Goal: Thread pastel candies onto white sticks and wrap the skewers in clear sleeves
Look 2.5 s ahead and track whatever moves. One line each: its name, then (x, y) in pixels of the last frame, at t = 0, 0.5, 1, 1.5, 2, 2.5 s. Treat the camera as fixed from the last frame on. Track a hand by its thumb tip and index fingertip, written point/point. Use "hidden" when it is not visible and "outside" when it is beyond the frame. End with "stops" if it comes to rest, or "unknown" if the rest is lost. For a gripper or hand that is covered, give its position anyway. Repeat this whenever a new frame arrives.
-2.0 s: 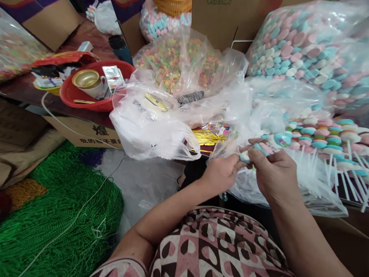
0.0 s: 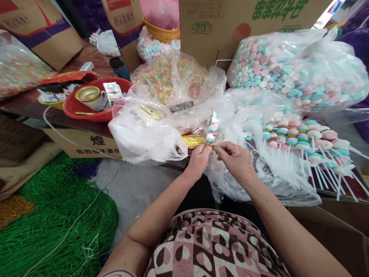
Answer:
pastel candy skewer in clear sleeve: (213, 129) (219, 131) (248, 148) (244, 135) (252, 177) (241, 156)
gold twist tie: (212, 145) (215, 148) (237, 162) (236, 148) hidden hidden
left hand: (214, 144)/(210, 150) (217, 142)/(216, 153) (239, 157)/(231, 171) (238, 144)/(233, 159) (251, 148)/(265, 164) (225, 131)/(244, 153)
right hand: (216, 147)/(214, 148) (221, 149)/(219, 151) (238, 160)/(229, 162) (239, 148)/(235, 152) (259, 147)/(251, 152) (253, 155)/(248, 157)

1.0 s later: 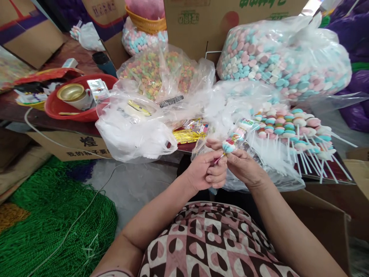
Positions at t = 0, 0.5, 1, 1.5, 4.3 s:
pastel candy skewer in clear sleeve: (234, 140) (231, 127) (235, 167) (227, 148) hidden
gold twist tie: (224, 154) (223, 141) hidden hidden hidden
left hand: (225, 149)/(218, 163) (224, 137)/(221, 152) (230, 138)/(245, 154) (209, 123)/(229, 144) (210, 122)/(209, 127)
right hand: (224, 152)/(217, 155) (226, 141)/(223, 145) (244, 138)/(237, 143) (238, 147)/(233, 148) (269, 178)/(265, 171)

